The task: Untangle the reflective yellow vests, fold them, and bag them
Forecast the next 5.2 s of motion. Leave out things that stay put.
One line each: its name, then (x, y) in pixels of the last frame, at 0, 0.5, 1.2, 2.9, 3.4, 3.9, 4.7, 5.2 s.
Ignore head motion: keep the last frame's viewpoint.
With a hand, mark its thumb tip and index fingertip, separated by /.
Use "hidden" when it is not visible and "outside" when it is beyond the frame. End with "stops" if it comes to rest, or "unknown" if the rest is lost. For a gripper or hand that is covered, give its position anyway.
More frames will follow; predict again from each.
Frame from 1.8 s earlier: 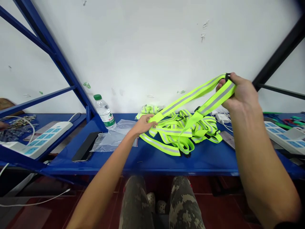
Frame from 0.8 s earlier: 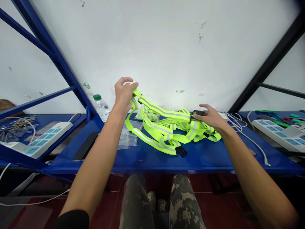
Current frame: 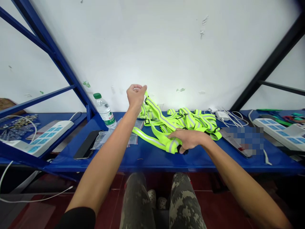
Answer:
reflective yellow strap vest: (159, 127) (168, 133) (171, 123) (170, 116) (174, 96) (160, 124) (181, 98) (165, 121)
left hand: (147, 85)/(142, 88) (176, 127)/(169, 123) (154, 103)/(154, 97) unknown
right hand: (182, 153)/(170, 141) (176, 122)/(176, 115) (186, 95)/(197, 101) (200, 115)/(192, 119) (213, 73)/(213, 51) (170, 123)/(164, 108) (197, 66)/(202, 73) (179, 100)/(180, 102)

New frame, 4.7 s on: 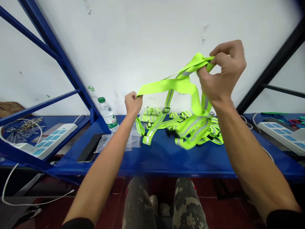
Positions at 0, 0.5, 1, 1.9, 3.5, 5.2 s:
reflective yellow strap vest: (183, 102) (168, 125) (162, 128) (161, 132) (161, 133) (165, 121)
left hand: (139, 92)/(134, 99) (155, 118)/(168, 112) (156, 103)/(157, 99) (164, 105)/(158, 98) (163, 104)/(163, 106) (134, 97)/(133, 98)
right hand: (199, 72)/(205, 79) (182, 104)/(183, 106) (179, 124)/(183, 124) (166, 130)/(173, 129) (160, 126)/(160, 118) (197, 119)/(200, 118)

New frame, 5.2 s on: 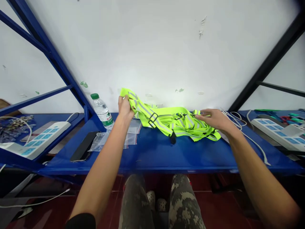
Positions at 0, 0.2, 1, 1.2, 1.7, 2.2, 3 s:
reflective yellow strap vest: (161, 118) (156, 117) (177, 115) (166, 124) (166, 123) (167, 135) (162, 129)
left hand: (130, 94)/(128, 95) (153, 82)/(153, 87) (144, 100)/(147, 98) (148, 94)/(149, 94) (139, 91)/(137, 93) (169, 111)/(162, 111) (155, 101)/(153, 106)
right hand: (193, 116)/(196, 116) (163, 126)/(163, 109) (217, 95)/(215, 97) (190, 107)/(194, 99) (170, 123)/(171, 121) (166, 121)/(162, 118) (176, 116)/(178, 118)

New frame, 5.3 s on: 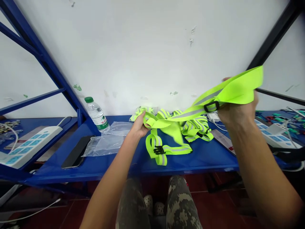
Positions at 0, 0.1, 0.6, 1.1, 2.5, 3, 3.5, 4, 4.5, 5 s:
reflective yellow strap vest: (183, 121) (183, 121) (163, 140) (170, 126) (170, 118) (170, 100) (164, 124) (164, 129) (164, 131) (168, 126)
left hand: (148, 113)/(150, 114) (145, 112)/(149, 113) (155, 89)/(158, 90) (139, 74)/(140, 67) (146, 71)/(144, 79) (130, 38)/(124, 56) unknown

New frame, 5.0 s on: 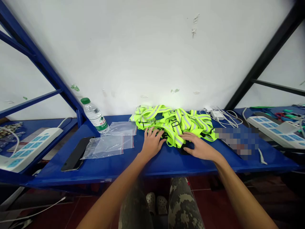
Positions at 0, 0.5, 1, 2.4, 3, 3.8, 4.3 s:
reflective yellow strap vest: (169, 126) (163, 118) (168, 127) (157, 142) (158, 145) (164, 123) (165, 126)
left hand: (166, 140)/(165, 131) (124, 94)/(120, 95) (132, 86)/(129, 83) (156, 143)/(155, 131) (158, 146)/(158, 131) (127, 118)/(132, 112) unknown
right hand: (184, 149)/(178, 139) (207, 112)/(205, 106) (218, 81)/(217, 86) (174, 136)/(162, 131) (171, 140)/(159, 134) (203, 113)/(200, 102) (205, 113)/(205, 112)

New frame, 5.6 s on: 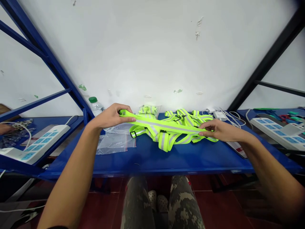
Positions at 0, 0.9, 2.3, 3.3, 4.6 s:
reflective yellow strap vest: (164, 130) (162, 131) (169, 138) (161, 138) (161, 136)
left hand: (135, 120)/(132, 120) (131, 137)/(131, 137) (182, 156)/(181, 154) (162, 150)/(165, 147) (143, 155)/(129, 145)
right hand: (200, 135)/(201, 133) (192, 140)/(190, 139) (192, 150)/(197, 149) (174, 154)/(166, 152) (163, 150)/(165, 151)

